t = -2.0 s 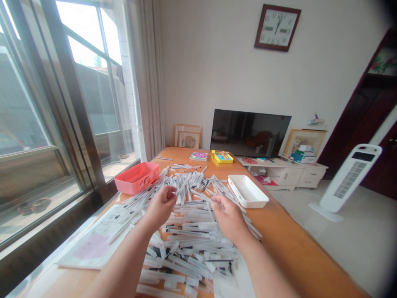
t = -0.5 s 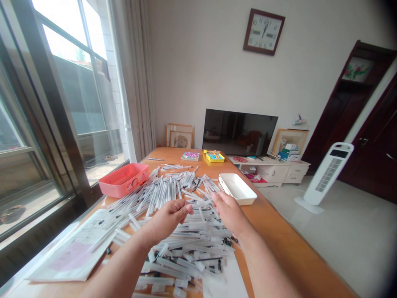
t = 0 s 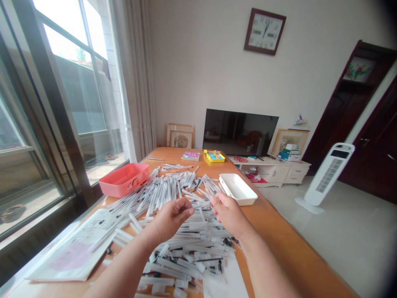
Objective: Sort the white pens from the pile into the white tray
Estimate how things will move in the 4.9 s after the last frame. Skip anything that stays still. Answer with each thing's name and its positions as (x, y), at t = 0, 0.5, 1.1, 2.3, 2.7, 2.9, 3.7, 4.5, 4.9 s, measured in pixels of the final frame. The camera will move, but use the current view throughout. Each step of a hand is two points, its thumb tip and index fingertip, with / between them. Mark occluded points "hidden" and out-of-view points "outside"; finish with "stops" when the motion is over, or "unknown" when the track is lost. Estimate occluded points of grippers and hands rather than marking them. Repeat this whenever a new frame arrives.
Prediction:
white translucent pen: (202, 204) (201, 204) (199, 204) (196, 198) (196, 203) (193, 197) (189, 194) (194, 210) (187, 196)
left hand: (195, 210)/(190, 216) (195, 209)/(189, 214) (193, 205)/(189, 219) (185, 200)/(184, 212) (188, 208)/(188, 214) (180, 195)/(188, 200) unknown
right hand: (211, 196)/(214, 208) (211, 195)/(213, 205) (210, 195)/(210, 204) (211, 201)/(211, 206) (208, 210)/(202, 203) (202, 213)/(196, 209) (198, 209)/(192, 205) (199, 206)/(192, 201) (196, 205)/(190, 200)

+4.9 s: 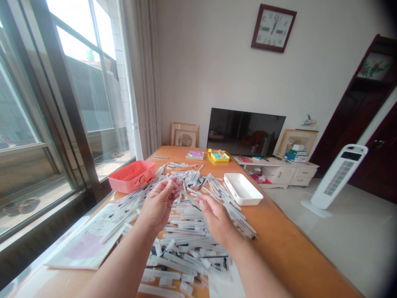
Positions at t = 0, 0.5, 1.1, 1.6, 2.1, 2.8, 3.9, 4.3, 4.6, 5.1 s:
white translucent pen: (193, 194) (192, 199) (189, 201) (191, 201) (204, 195) (209, 204) (209, 205) hidden hidden hidden
left hand: (173, 182)/(176, 179) (182, 187)/(187, 187) (182, 189)/(182, 192) (182, 186)/(183, 189) (168, 180)/(169, 187) (188, 210)/(186, 211) (166, 202)/(168, 199) (172, 203)/(177, 198) (172, 203)/(174, 199) (180, 197)/(178, 199)
right hand: (202, 202)/(196, 197) (201, 203)/(197, 216) (194, 208)/(198, 214) (197, 206)/(197, 217) (209, 201)/(210, 210) (209, 212)/(210, 208) (219, 206)/(217, 210) (217, 203)/(216, 202) stops

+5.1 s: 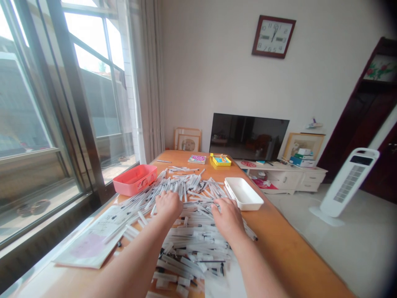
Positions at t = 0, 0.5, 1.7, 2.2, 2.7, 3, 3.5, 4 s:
white pen with black tip: hidden (185, 196) (204, 206) (220, 195) (207, 202) (203, 203) (217, 190) (217, 190)
left hand: (180, 200)/(178, 202) (185, 197)/(183, 202) (200, 211)/(199, 222) (200, 217)/(198, 223) (198, 212)/(196, 207) (198, 211)/(198, 213) (195, 210)/(194, 217) (186, 202)/(188, 198)
right hand: (215, 205)/(213, 203) (212, 203)/(210, 201) (210, 195)/(207, 203) (221, 192)/(217, 197) (212, 196)/(206, 200) (213, 195)/(208, 199) (221, 192)/(222, 204) (219, 193)/(220, 204)

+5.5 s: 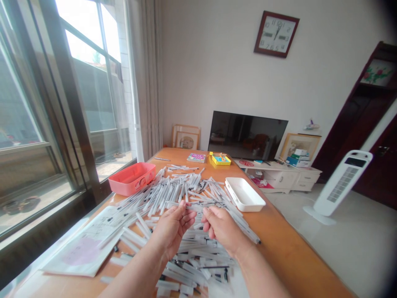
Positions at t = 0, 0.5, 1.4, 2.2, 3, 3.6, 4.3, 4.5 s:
white pen with black tip: (198, 206) (196, 207) (194, 210) (195, 202) (185, 207) hidden hidden hidden
left hand: (185, 204)/(188, 205) (186, 203)/(188, 206) (187, 200)/(184, 208) (180, 198)/(180, 203) (187, 209)/(187, 209) (188, 221)/(194, 218) (169, 210)/(174, 206) (168, 210)/(172, 207)
right hand: (205, 207)/(204, 220) (202, 212)/(205, 219) (203, 216)/(204, 224) (208, 218)/(208, 223) (217, 218)/(221, 221) (214, 217)/(217, 221) stops

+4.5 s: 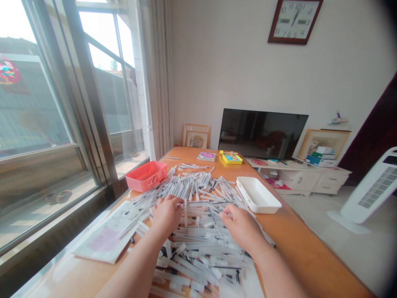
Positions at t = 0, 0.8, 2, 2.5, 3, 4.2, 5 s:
white pen with black refill: hidden hidden (216, 217) (221, 209) (221, 210) (250, 194) (215, 207)
left hand: (179, 207)/(183, 204) (183, 207)/(183, 211) (197, 195)/(195, 198) (214, 219)/(211, 216) (215, 217)/(211, 227) (210, 214)/(205, 224) (202, 213)/(205, 204)
right hand: (224, 214)/(226, 219) (223, 214)/(226, 219) (224, 206)/(224, 211) (228, 197)/(223, 205) (227, 197)/(225, 207) (241, 191)/(238, 200) (229, 196)/(224, 201)

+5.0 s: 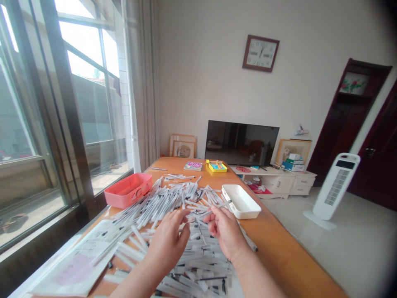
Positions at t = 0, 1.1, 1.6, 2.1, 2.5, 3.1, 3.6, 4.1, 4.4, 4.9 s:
white pen with black refill: (201, 217) (205, 215) (197, 224) (197, 226) (198, 225) (199, 222) (199, 223) (200, 220) (199, 219) (202, 215)
left hand: (187, 225)/(191, 215) (191, 223)/(192, 228) (194, 232)/(190, 228) (195, 232)/(191, 233) (195, 232)/(193, 231) (194, 227)/(191, 236) (195, 228)/(192, 231) (191, 224)/(188, 236) (192, 224)/(189, 234) (186, 222)/(184, 228)
right hand: (214, 205)/(209, 211) (219, 202)/(219, 217) (212, 209)/(214, 223) (208, 212)/(213, 227) (209, 212)/(212, 227) (209, 212)/(211, 227) (207, 213)/(209, 226) (211, 217)/(208, 215) (207, 216)/(205, 222) (219, 209)/(218, 215)

